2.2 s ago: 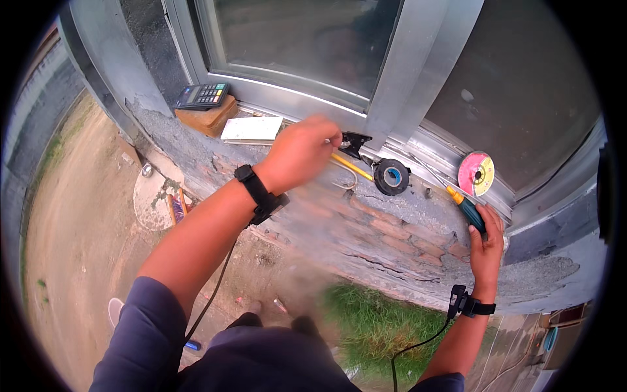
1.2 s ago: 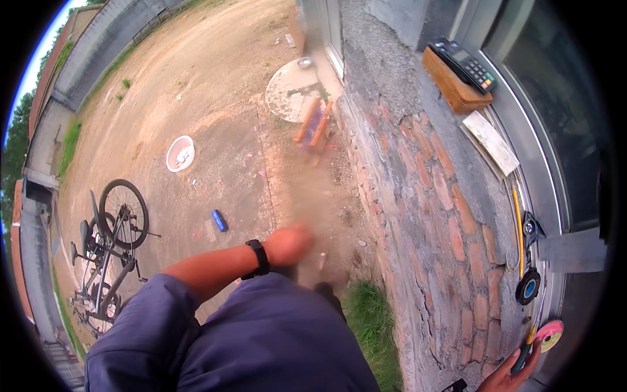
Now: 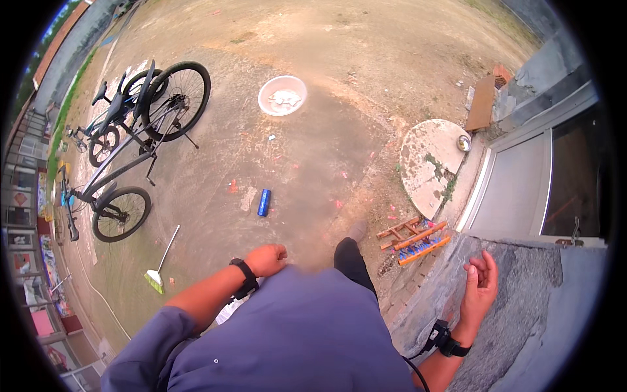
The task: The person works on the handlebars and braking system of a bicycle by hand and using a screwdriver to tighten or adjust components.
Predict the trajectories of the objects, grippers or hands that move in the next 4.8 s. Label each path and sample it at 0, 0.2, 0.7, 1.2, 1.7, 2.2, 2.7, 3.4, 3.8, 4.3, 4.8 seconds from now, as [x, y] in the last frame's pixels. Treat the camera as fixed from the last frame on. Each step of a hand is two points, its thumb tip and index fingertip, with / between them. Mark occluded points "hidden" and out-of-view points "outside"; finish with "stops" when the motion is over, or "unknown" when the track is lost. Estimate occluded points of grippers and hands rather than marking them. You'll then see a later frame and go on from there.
stainless steel bowl: [463, 143] [463, 143] [463, 143] [463, 143] [463, 143] [461, 153] [462, 112] [386, 81] [280, 138] [186, 248] [135, 261]
left hand: [284, 263]/[282, 258] [313, 236]/[309, 233] [359, 157]/[354, 156] [382, 135]/[378, 131] [400, 144]/[397, 139] [400, 141]/[398, 136] [412, 138]/[407, 136] [386, 86]/[365, 85] [280, 163]/[258, 168] [200, 283]/[199, 284] [244, 337]/[255, 336]
right hand: [471, 267]/[482, 252] [485, 226]/[491, 215] [492, 166]/[491, 167] [481, 155]/[480, 158] [464, 162]/[463, 168] [460, 166]/[459, 170] [468, 126]/[467, 127] [397, 65]/[390, 65] [274, 106]/[265, 122] [167, 224]/[176, 237] [115, 252]/[127, 257]

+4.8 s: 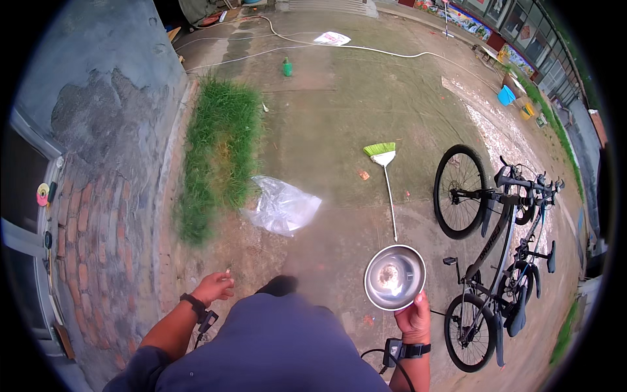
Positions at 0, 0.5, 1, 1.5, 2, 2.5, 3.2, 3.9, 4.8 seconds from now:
stainless steel bowl: [395, 277] [455, 202] [468, 142] [469, 116] [460, 74] [449, 50] [416, 17] outside outside
left hand: [234, 279]/[232, 274] [271, 196]/[265, 197] [306, 139]/[299, 142] [329, 72]/[324, 75] [356, 59]/[351, 62] [359, 44]/[357, 48] [358, 37]/[357, 40] [362, 41]/[361, 44] [363, 41]/[364, 45]
right hand: [420, 297]/[408, 274] [473, 202]/[462, 195] [480, 134]/[473, 135] [474, 99]/[471, 106] [465, 62]/[464, 70] [452, 40]/[451, 45] [422, 13]/[420, 16] outside/[385, 0] outside

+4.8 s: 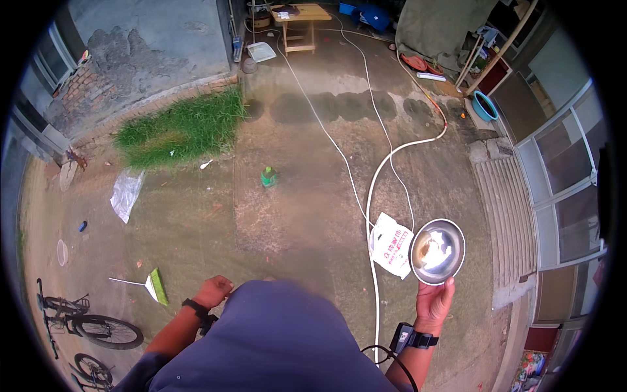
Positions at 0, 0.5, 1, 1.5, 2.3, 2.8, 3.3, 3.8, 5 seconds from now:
stainless steel bowl: [437, 252] [484, 275] [501, 266] [484, 209] [500, 283] [513, 235] [510, 201] [517, 199] [512, 178]
left hand: [232, 285]/[230, 287] [246, 283]/[244, 284] [254, 290]/[248, 299] [243, 313]/[239, 315] [297, 304]/[293, 303] [336, 268]/[331, 269] [338, 272]/[334, 274] [387, 289]/[383, 290] [396, 320]/[392, 322]
right hand: [452, 279]/[447, 257] [489, 300]/[486, 283] [503, 287]/[498, 275] [491, 235]/[483, 220] [506, 302]/[502, 290] [522, 251]/[517, 242] [522, 215]/[514, 207] [529, 211]/[521, 203] [526, 192]/[516, 182]

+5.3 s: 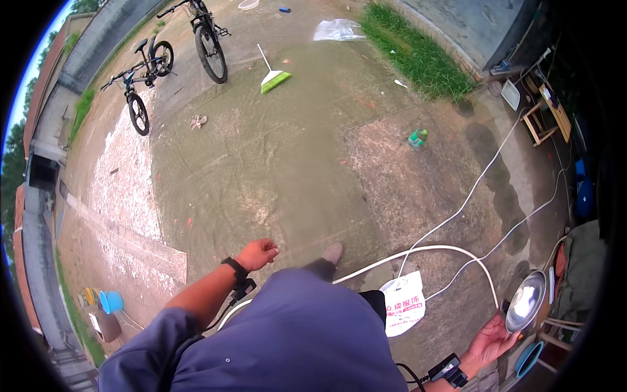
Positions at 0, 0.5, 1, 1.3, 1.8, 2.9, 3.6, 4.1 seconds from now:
stainless steel bowl: [526, 302] [499, 122] [420, 49] [349, 33] [241, 21] [173, 41] [190, 55] [197, 66]
left hand: [280, 252]/[277, 250] [281, 240]/[280, 243] [277, 203]/[272, 206] [260, 192]/[257, 198] [192, 147]/[192, 154] [147, 102]/[147, 106] [171, 94]/[173, 92] [184, 99]/[185, 96]
right hand: [516, 336]/[521, 312] [519, 146]/[504, 133] [444, 56]/[432, 56] [366, 27]/[361, 33] [248, 11]/[250, 17] [172, 34]/[180, 36] [185, 49]/[197, 53] [195, 60]/[202, 63]

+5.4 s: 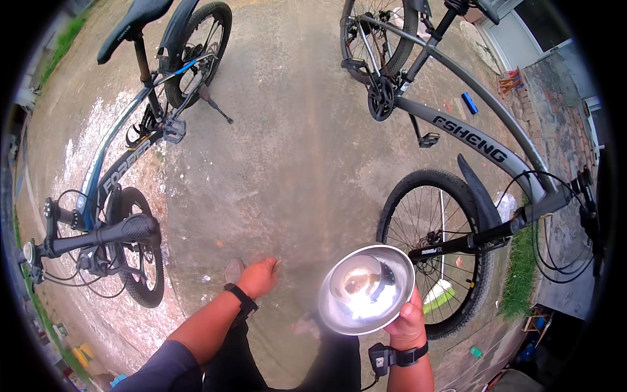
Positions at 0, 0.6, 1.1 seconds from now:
stainless steel bowl: [366, 289] [456, 387] outside
small wooden-handled tool: [276, 263] [280, 338] hidden
left hand: [275, 273]/[272, 268] [267, 331]/[258, 318] [368, 366]/[346, 356]
right hand: [403, 305]/[384, 262] outside/[466, 375] outside

